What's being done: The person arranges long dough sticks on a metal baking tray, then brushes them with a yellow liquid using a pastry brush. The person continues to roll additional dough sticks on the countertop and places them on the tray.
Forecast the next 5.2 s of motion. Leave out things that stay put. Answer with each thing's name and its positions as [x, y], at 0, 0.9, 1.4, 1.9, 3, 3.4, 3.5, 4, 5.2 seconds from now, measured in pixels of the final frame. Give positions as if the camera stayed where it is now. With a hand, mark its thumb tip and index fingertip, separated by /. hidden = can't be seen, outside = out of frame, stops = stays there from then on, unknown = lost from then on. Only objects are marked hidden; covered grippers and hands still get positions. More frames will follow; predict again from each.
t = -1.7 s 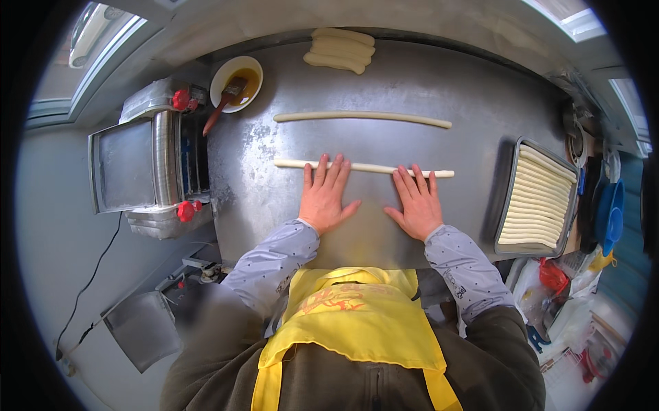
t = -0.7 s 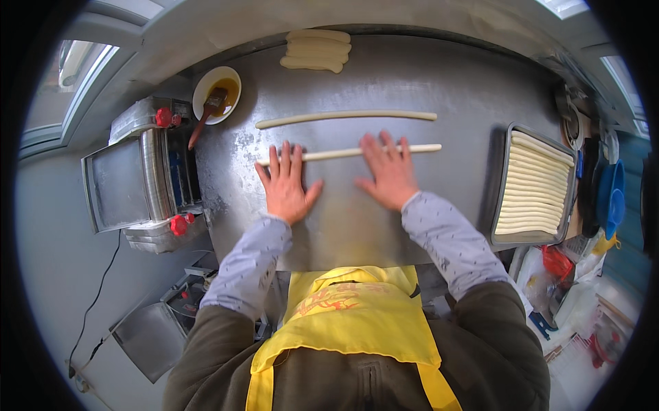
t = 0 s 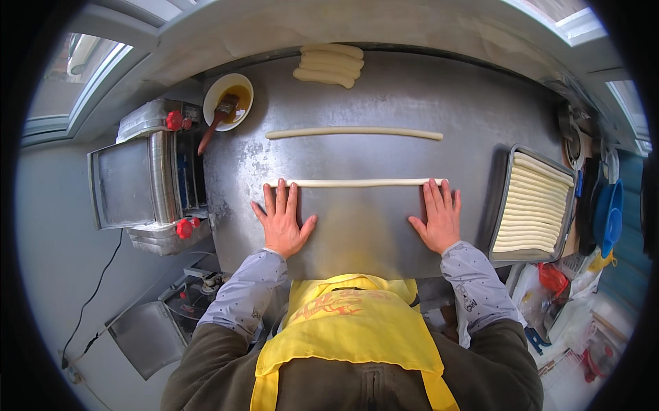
long dough stick: [356, 183] [356, 162] [353, 167] [357, 154] [357, 138] stops
left hand: [313, 205]/[292, 172] [336, 189]/[319, 152] [315, 196]/[292, 160] [329, 181]/[312, 145] [340, 173]/[321, 137] [321, 156]/[307, 124] [314, 150]/[302, 122] [320, 146]/[322, 128] [301, 179]/[285, 150]
right hand: [412, 207]/[426, 172] [338, 193]/[343, 154] [342, 194]/[347, 153] [373, 185]/[387, 147] [360, 177]/[368, 136] [364, 161]/[369, 126] [380, 152]/[385, 123] [438, 150]/[437, 133] [320, 78]/[331, 66]

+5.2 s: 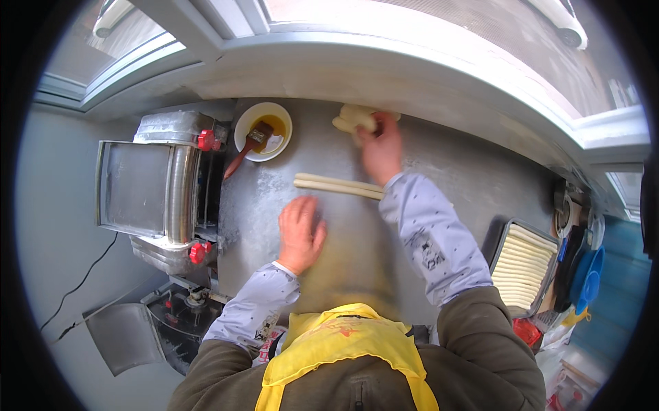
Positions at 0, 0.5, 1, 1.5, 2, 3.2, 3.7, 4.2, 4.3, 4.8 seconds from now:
dough stick: [360, 120] [349, 269] [342, 270] [361, 271] [367, 271] [365, 289] [365, 284] [357, 276] [354, 290] [354, 289]
dough stick: [368, 125] [362, 272] [470, 209] [468, 192] stops
left hand: [321, 225]/[312, 196] [350, 248]/[358, 254] [362, 281]/[359, 265] [384, 282]/[387, 252] [391, 281]/[391, 251] [343, 299]/[332, 273] [319, 290]/[308, 264] [306, 280]/[295, 256] [301, 292]/[289, 269] [291, 292]/[281, 269]
right hand: [357, 132]/[368, 120] [371, 263]/[374, 250] [485, 213]/[484, 204] [431, 280]/[439, 271] [432, 281]/[437, 276] [385, 306]/[397, 278] [397, 301]/[412, 274] [406, 294]/[420, 267] [403, 311]/[417, 285] [408, 311]/[421, 287]

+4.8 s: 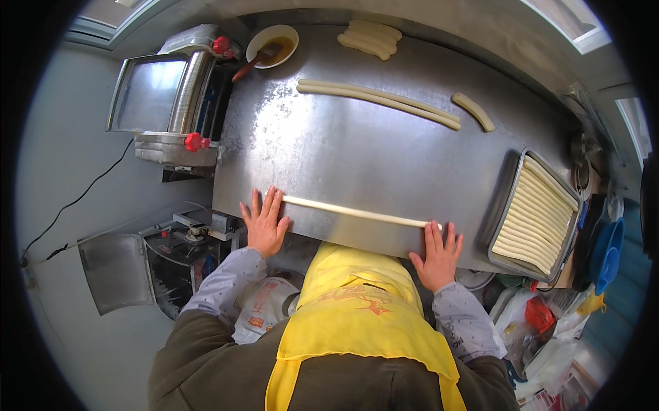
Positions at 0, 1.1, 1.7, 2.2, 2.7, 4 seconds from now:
dough stick: [354, 213] [361, 180] [363, 166] [365, 161] [367, 126] [371, 121]
left hand: [287, 213]/[279, 187] [368, 214]/[367, 171] [386, 207]/[385, 161] [380, 190]/[372, 147] [380, 156]/[377, 113] [357, 161]/[356, 122]
right hand: [415, 249]/[430, 219] [372, 211]/[385, 176] [385, 205]/[403, 169] [398, 195]/[418, 163] [385, 156]/[404, 123] [396, 167]/[414, 137]

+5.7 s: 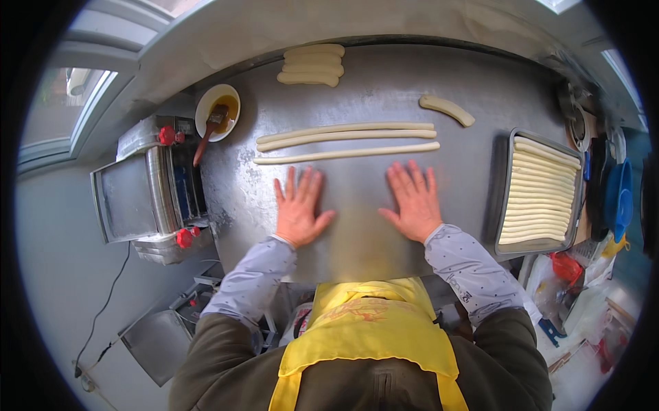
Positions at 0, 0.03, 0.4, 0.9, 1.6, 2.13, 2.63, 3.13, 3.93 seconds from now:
dough stick: [448, 108] [448, 108] [448, 108] [444, 107] [347, 240] [353, 253] [358, 253] [366, 247] [359, 217]
left hand: [324, 198]/[308, 160] [332, 208]/[319, 168] [328, 185]/[313, 151] [276, 180]/[256, 157] [367, 243]/[363, 219] [368, 273]/[369, 241] [368, 272]/[365, 239] [363, 261]/[357, 233] [319, 194]/[294, 171]
right hand: [388, 197]/[399, 158] [379, 208]/[386, 167] [379, 183]/[391, 145] [453, 121]/[458, 108] [409, 232]/[413, 220] [425, 223]/[428, 219] [419, 225]/[422, 221] [362, 275]/[369, 234] [389, 206]/[403, 170]

